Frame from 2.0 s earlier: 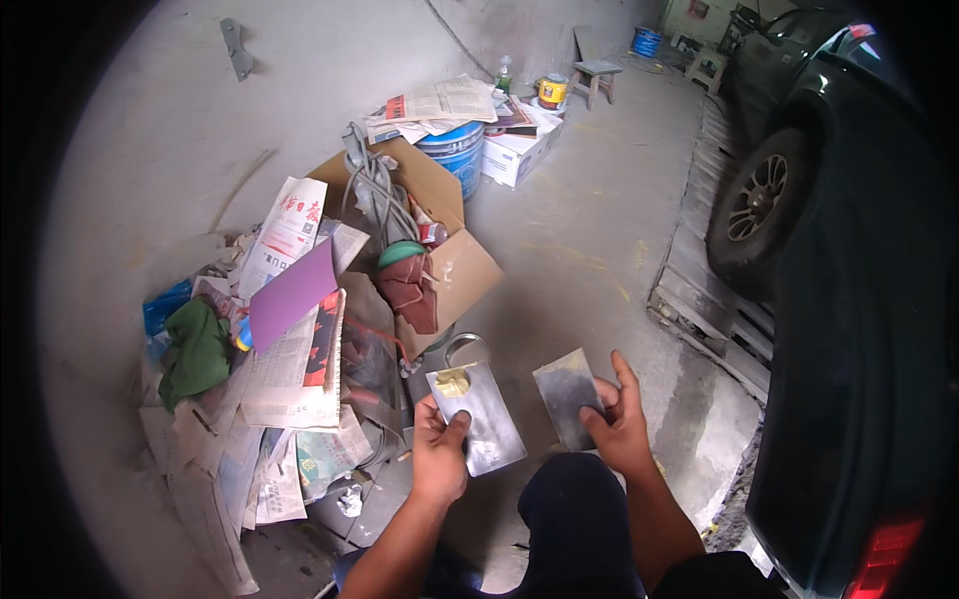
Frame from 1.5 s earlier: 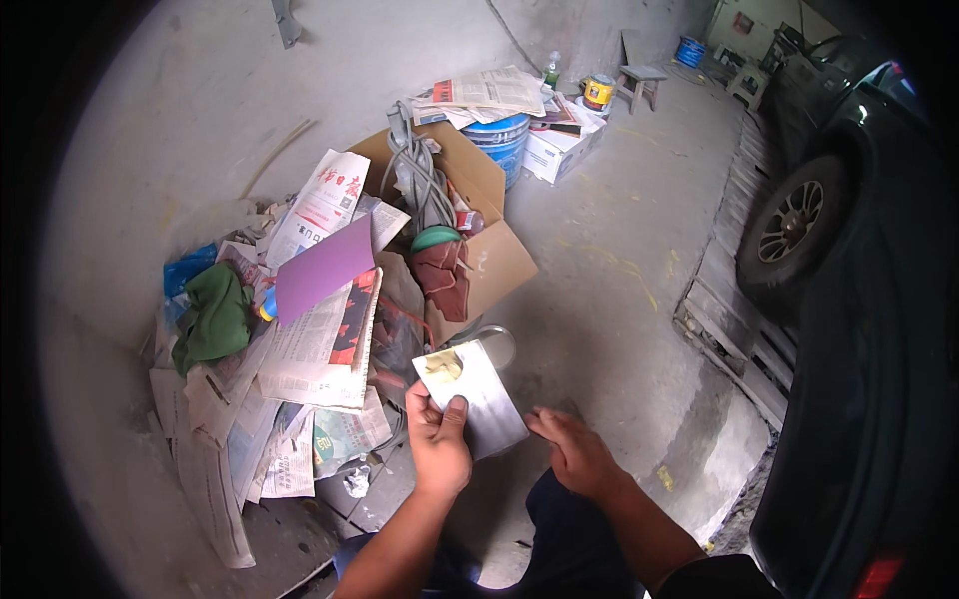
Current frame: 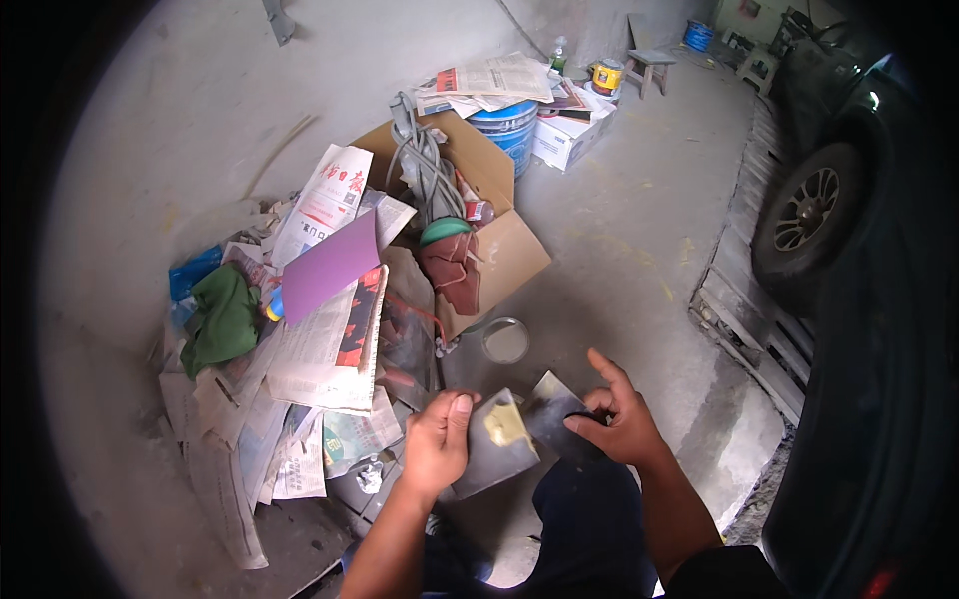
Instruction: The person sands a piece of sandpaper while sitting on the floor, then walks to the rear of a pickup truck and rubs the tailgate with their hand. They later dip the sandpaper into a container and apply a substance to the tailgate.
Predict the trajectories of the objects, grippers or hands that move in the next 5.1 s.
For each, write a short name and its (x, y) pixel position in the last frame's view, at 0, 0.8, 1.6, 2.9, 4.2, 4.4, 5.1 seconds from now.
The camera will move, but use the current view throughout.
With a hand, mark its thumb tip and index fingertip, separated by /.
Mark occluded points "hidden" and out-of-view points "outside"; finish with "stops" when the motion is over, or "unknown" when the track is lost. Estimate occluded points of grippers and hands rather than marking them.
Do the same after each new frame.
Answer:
metal scraper plate with a blob of yellow putty: (493, 445) (500, 487) (494, 487) (443, 525) (447, 517) (458, 511) hidden
bare metal putty spreader: (559, 418) (524, 434) (460, 419) (403, 465) (408, 453) (424, 442) outside
round metal can lid: (505, 340) (505, 340) (505, 340) (512, 362) (497, 423) (485, 410) (485, 410)
left hand: (470, 400)/(473, 400) (495, 439)/(493, 438) (461, 447)/(455, 443) (399, 487)/(406, 492) (408, 479)/(411, 478) (415, 467)/(422, 470) outside
right hand: (571, 424)/(592, 354) (547, 446)/(545, 377) (485, 422)/(490, 365) (527, 380)/(526, 342) (525, 424)/(538, 405) (517, 420)/(526, 405) outside/(387, 506)

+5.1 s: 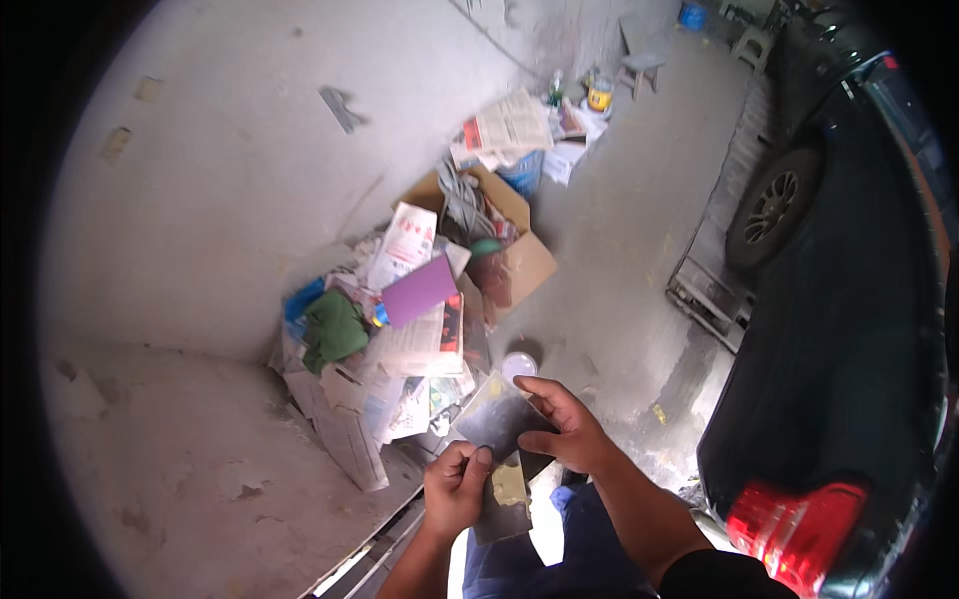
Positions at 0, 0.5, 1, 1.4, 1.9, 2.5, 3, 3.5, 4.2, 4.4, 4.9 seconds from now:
metal scraper plate with a blob of yellow putty: (503, 502) outside outside outside outside outside outside outside outside outside (670, 551)
bare metal putty spreader: (502, 422) (584, 591) outside hidden outside hidden outside outside outside outside (768, 595)
left hand: (483, 451)/(485, 462) (486, 554)/(498, 552) outside outside outside outside outside outside outside outside (656, 555)/(674, 536)
right hand: (520, 445)/(517, 380) outside/(596, 538) outside unknown

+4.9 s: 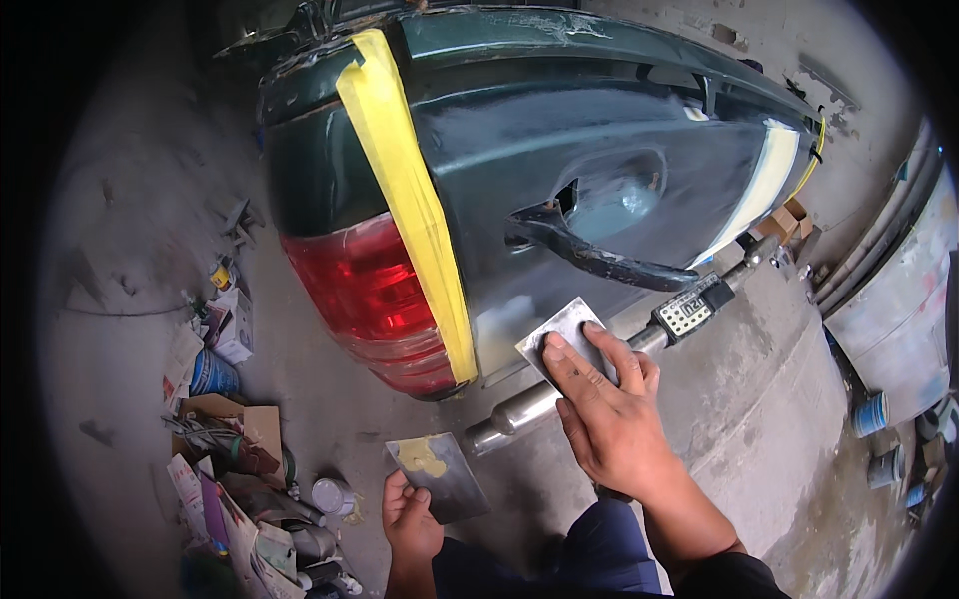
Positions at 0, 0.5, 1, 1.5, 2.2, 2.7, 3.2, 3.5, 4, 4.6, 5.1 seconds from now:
metal scraper plate with a blob of yellow putty: (437, 476) (471, 479) (476, 482) (474, 481) (470, 485) (468, 486) (458, 481) (448, 465) (420, 456) (439, 460) (441, 460)
bare metal putty spreader: (568, 347) (523, 312) (527, 312) (526, 330) (523, 356) (519, 368) (518, 372) (525, 386) (537, 379) (523, 324) (518, 363)
left hand: (423, 494)/(411, 461) (459, 491)/(455, 468) (464, 492)/(462, 472) (461, 491)/(460, 471) (457, 495)/(456, 473) (456, 495)/(452, 475) (446, 493)/(440, 470) (434, 481)/(424, 454) (413, 477)/(395, 450) (426, 478)/(415, 452) (427, 477)/(417, 451)
right hand: (572, 405)/(550, 354) (530, 361)/(505, 323) (533, 359)/(499, 320) (531, 372)/(499, 338) (522, 388)/(498, 359) (518, 396)/(498, 370) (513, 400)/(497, 377) (516, 423)/(506, 395) (536, 418)/(523, 391) (521, 366)/(492, 327) (517, 396)/(490, 367)

